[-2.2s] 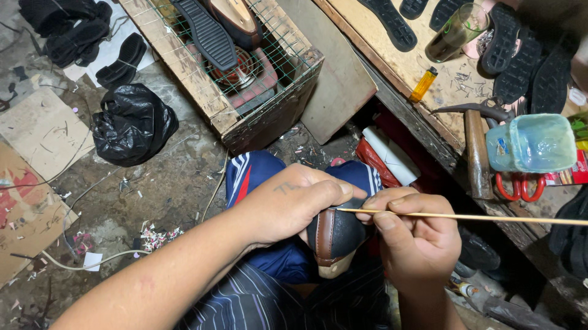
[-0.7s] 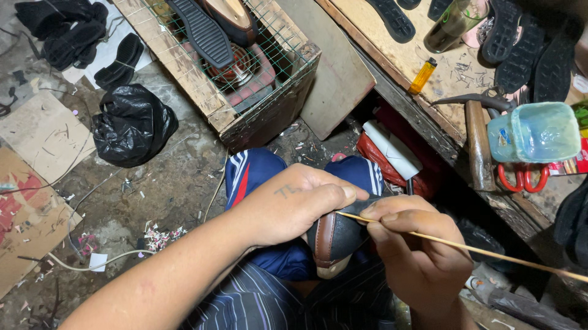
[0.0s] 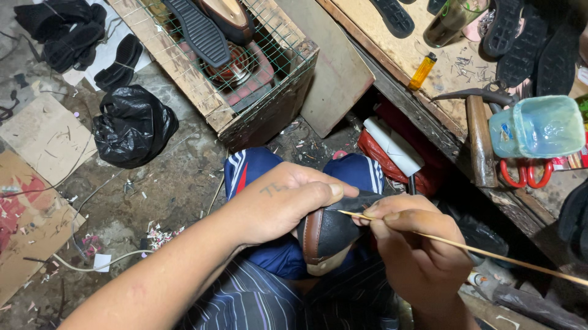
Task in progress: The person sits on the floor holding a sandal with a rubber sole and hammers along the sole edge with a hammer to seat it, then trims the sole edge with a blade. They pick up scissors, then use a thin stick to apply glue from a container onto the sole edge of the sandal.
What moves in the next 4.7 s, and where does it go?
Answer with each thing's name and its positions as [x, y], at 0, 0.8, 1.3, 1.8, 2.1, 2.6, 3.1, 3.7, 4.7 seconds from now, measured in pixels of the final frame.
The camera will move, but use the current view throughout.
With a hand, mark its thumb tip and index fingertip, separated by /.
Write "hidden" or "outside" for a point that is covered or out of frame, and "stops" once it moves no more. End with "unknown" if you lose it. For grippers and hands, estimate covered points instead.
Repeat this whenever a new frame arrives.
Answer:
black and brown shoe on a last: [331, 232] [320, 219] [304, 219] [302, 219] [300, 219] [313, 215] [317, 215] [325, 212] [324, 209]
thin wooden stick: [464, 247] outside outside outside outside outside outside outside [551, 147]
light blue plastic container: [538, 127] [538, 127] [546, 136] [578, 156] [540, 179] [533, 124] [549, 117] stops
left hand: [334, 192]/[352, 200] [285, 192]/[300, 200] [244, 194]/[260, 206] unknown
right hand: [379, 223]/[394, 214] outside [542, 162]/[545, 157] outside [582, 181]/[578, 189] [573, 125]/[579, 135] outside [568, 143]/[564, 135] [527, 144]/[524, 142]

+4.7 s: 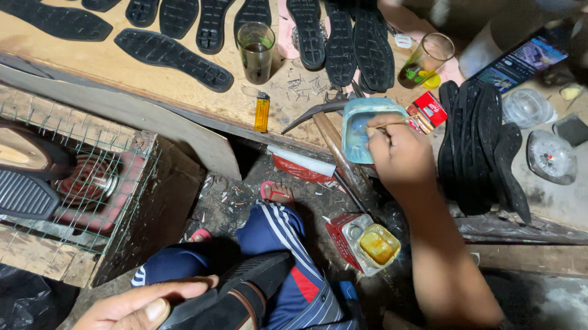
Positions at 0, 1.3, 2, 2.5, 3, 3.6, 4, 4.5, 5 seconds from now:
black and brown shoe on a last: [233, 294] [232, 301] [227, 312] [226, 324] outside outside outside outside outside
thin wooden stick: [391, 126] [365, 128] [437, 115] [345, 219] [305, 266] [308, 274] [322, 296] [322, 293] [315, 299]
left hand: [158, 309]/[192, 291] [166, 297]/[198, 292] [192, 286]/[222, 276] [195, 285]/[233, 273] [184, 299]/[223, 287] [183, 301]/[222, 289] [184, 301]/[223, 289] [190, 305]/[227, 296] [179, 307]/[216, 291]
right hand: [373, 132]/[371, 129] [362, 128]/[363, 122] [426, 119]/[421, 112] [317, 243]/[318, 235] [251, 294]/[251, 285] [250, 300]/[247, 291] [256, 302]/[255, 298] [253, 305]/[253, 300] [249, 308]/[247, 303]

